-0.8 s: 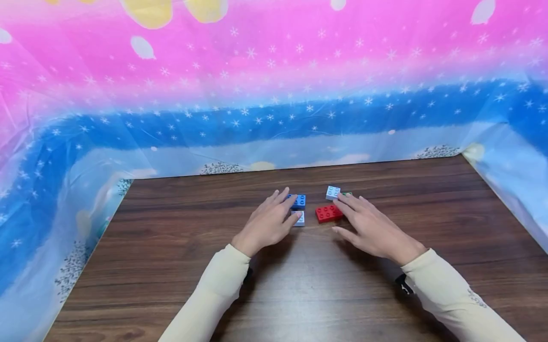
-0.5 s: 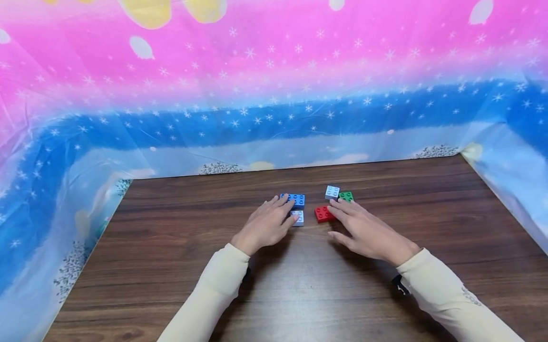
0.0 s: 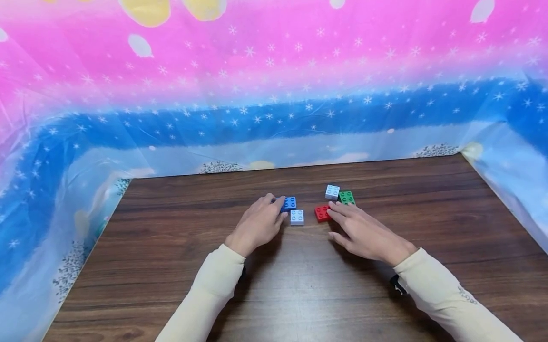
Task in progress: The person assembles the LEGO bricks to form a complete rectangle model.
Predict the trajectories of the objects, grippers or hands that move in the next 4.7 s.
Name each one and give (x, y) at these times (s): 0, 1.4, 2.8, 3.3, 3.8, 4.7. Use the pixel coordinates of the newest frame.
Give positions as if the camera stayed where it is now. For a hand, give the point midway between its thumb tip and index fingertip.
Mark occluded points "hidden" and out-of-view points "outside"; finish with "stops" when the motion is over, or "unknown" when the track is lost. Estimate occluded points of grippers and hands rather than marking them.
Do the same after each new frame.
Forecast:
long blue LEGO brick: (286, 203) (280, 235) (300, 231) stops
long red LEGO brick: (325, 213) (332, 228) (331, 229) (328, 230) stops
left hand: (280, 205) (274, 231) (294, 228) stops

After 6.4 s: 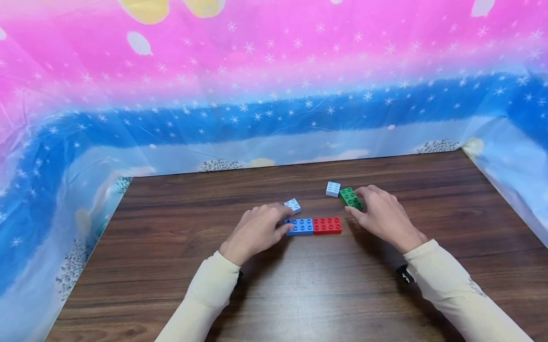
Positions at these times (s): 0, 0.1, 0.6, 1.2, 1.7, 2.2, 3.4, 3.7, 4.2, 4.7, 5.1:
long green LEGO brick: (350, 198) (350, 198) (350, 198) (351, 198) (337, 201) (324, 211) (313, 219) stops
left hand: (288, 218) (288, 218) (287, 218) (288, 217) (290, 217) (293, 217) (299, 214) (301, 217) stops
right hand: (342, 200) (344, 200) (345, 205) (348, 202) (336, 204) (325, 210) (315, 216) stops

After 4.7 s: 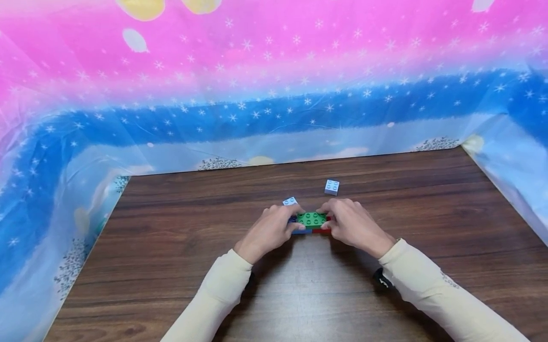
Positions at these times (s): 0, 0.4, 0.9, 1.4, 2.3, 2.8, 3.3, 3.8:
right hand: (312, 217) (314, 218) (313, 218) (313, 217) (326, 195) (326, 187) (324, 185) (326, 189)

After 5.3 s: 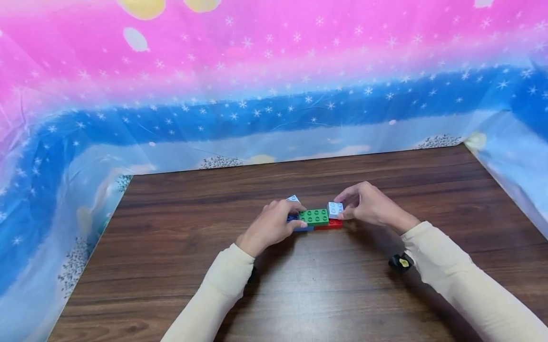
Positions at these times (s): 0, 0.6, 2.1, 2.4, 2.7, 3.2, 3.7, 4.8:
small pale blue LEGO brick: (294, 199) (294, 199) (294, 199) (294, 199) (294, 199) (293, 202) (293, 202) (286, 208)
left hand: (300, 215) (301, 216) (301, 216) (301, 216) (298, 211) (287, 202) (288, 203) (281, 206)

